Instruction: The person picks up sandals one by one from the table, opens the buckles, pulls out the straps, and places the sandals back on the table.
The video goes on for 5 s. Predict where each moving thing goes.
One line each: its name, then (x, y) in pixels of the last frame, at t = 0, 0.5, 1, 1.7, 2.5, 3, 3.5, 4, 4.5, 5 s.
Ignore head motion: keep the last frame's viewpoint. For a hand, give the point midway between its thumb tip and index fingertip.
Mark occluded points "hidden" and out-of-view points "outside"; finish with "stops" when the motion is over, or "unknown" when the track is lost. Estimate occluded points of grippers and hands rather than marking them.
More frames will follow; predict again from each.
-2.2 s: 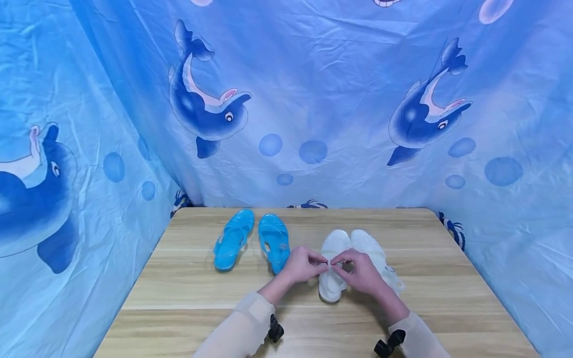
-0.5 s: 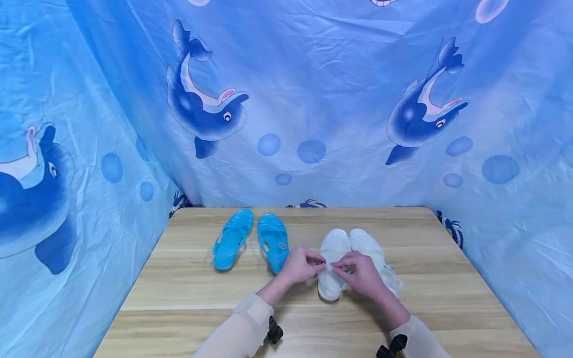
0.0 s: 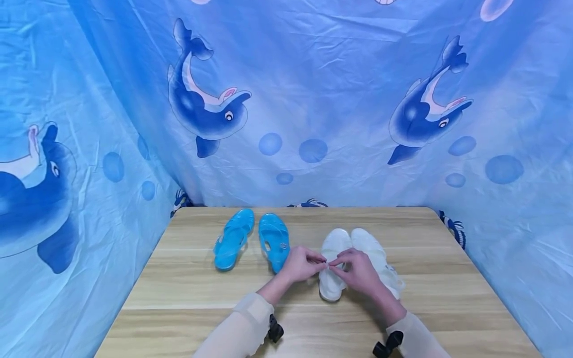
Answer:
white sandal: (334, 265) (334, 264) (335, 264) (338, 262) (329, 251) (309, 229) (308, 228) (310, 234) (311, 229) (310, 234)
white sandal: (375, 257) (375, 257) (375, 257) (378, 257) (377, 261) (375, 261) (375, 261) (375, 261) (370, 261) (352, 267)
left hand: (323, 266) (325, 266) (324, 264) (335, 279) (319, 268) (304, 245) (306, 244) (309, 252) (319, 243) (338, 237)
right hand: (326, 269) (325, 267) (333, 258) (353, 269) (377, 277) (378, 279) (377, 281) (377, 281) (370, 279) (353, 289)

